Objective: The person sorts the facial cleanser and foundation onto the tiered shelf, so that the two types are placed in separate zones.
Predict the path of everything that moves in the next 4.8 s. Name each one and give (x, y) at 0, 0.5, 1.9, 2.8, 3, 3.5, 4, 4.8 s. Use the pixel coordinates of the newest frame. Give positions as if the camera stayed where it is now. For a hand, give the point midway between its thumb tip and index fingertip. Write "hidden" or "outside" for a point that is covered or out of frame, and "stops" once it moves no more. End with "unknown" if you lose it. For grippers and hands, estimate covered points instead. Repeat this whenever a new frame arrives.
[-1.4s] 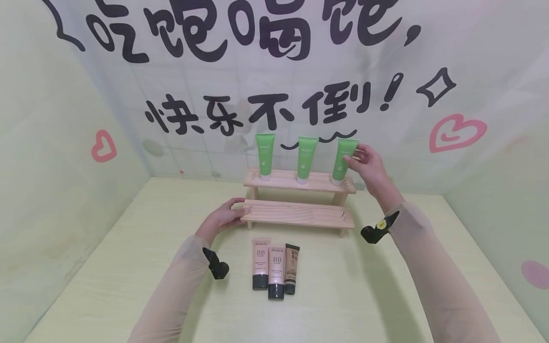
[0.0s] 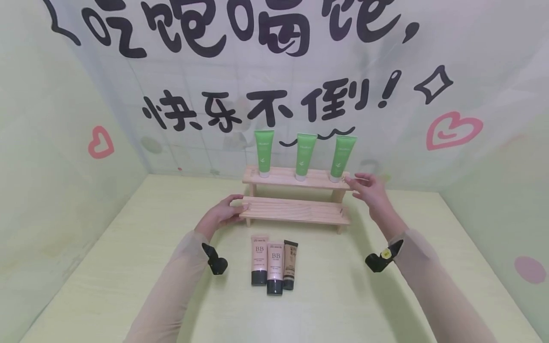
slim brown foundation tube: (289, 265) (289, 265) (289, 266) (291, 268) (291, 269) (294, 267) (296, 264) (293, 244)
right hand: (353, 176) (323, 207) (288, 247) (288, 255) (289, 254) (291, 252) (292, 249) (291, 230)

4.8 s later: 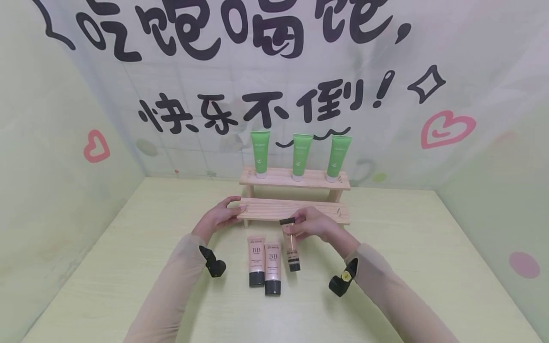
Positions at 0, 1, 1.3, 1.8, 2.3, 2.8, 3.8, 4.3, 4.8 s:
slim brown foundation tube: (291, 245) (277, 222) (273, 216) (270, 206) (266, 198) (262, 195) stops
right hand: (288, 231) (275, 205) (272, 200) (269, 192) (266, 184) (261, 183) (262, 188) (272, 194) (278, 204)

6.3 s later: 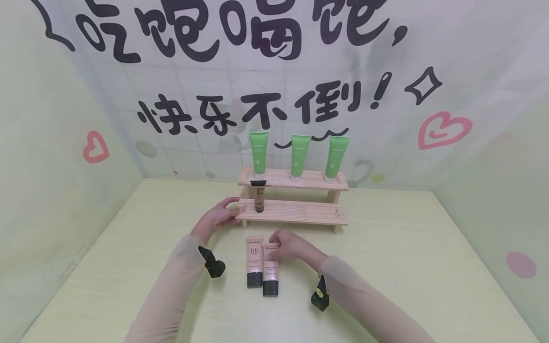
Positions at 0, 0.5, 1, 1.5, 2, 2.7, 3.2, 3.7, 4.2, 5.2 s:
pink BB cream tube: (271, 269) (269, 269) (270, 266) (270, 265) (276, 260) (286, 248) (291, 236) (297, 222) (300, 206) (299, 197)
right hand: (269, 251) (270, 254) (267, 252) (267, 251) (273, 247) (282, 235) (288, 222) (296, 211) (298, 195) (298, 188)

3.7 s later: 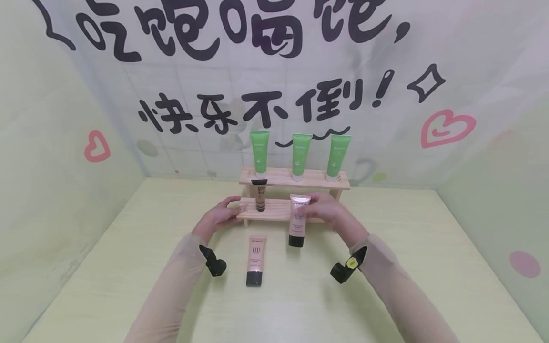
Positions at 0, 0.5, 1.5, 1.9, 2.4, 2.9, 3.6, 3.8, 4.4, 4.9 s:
pink BB cream tube: (298, 221) (301, 205) (300, 196) stops
right hand: (297, 211) (299, 194) (299, 187) (299, 187) (298, 186) (298, 186) (299, 178) (301, 176) (312, 171) (306, 184)

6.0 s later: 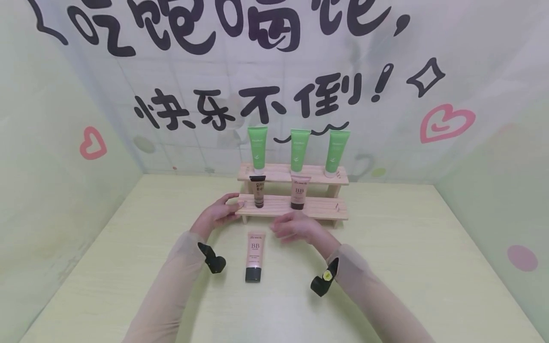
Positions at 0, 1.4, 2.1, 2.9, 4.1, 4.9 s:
pink BB cream tube: (255, 256) (254, 258) (267, 256) (300, 244) (332, 205) (331, 193)
right hand: (273, 227) (255, 247) (265, 245) (298, 233) (334, 195) (335, 186)

